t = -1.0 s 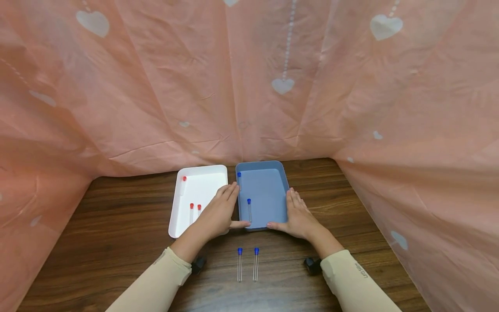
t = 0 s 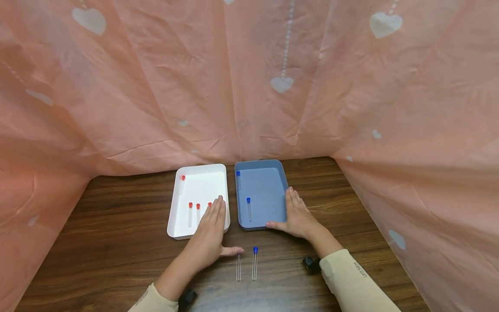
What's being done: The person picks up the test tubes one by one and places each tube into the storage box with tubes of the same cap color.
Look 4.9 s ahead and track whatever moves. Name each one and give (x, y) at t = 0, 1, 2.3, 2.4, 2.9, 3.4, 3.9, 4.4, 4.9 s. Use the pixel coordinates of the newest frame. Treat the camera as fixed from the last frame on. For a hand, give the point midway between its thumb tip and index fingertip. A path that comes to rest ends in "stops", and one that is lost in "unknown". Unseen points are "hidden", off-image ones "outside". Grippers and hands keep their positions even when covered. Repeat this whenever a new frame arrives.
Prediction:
test tube with blue cap: (239, 264) (239, 264) (239, 264) (239, 264) (238, 263) (238, 263) (242, 261) (245, 256) (250, 247)
left hand: (238, 225) (241, 256) (246, 264) (245, 264) (245, 264) (245, 264) (249, 261) (253, 255) (256, 245)

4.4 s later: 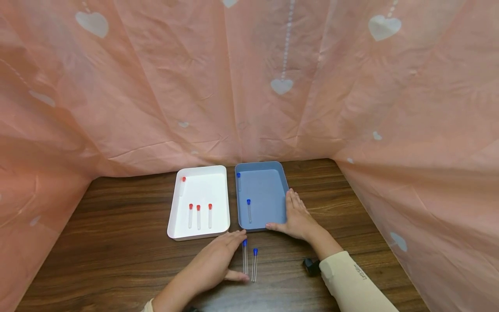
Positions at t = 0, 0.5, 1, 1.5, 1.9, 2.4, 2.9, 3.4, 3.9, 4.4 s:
test tube with blue cap: (245, 257) (249, 249) (255, 240) (262, 234) (263, 230) (260, 225) (260, 215) (260, 209) (260, 202) (261, 200)
left hand: (252, 256) (256, 246) (263, 239) (269, 233) (270, 229) (268, 224) (268, 215) (267, 209) (268, 202) (267, 201)

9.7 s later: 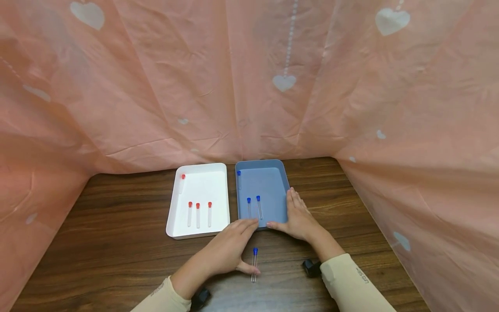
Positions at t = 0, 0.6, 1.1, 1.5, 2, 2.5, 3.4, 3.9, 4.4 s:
test tube with blue cap: (254, 264) (254, 264) (254, 264) (254, 264) (255, 265) (253, 268) (249, 259) (246, 240) (248, 224)
left hand: (264, 246) (265, 258) (262, 264) (262, 264) (262, 265) (262, 268) (257, 257) (253, 238) (256, 222)

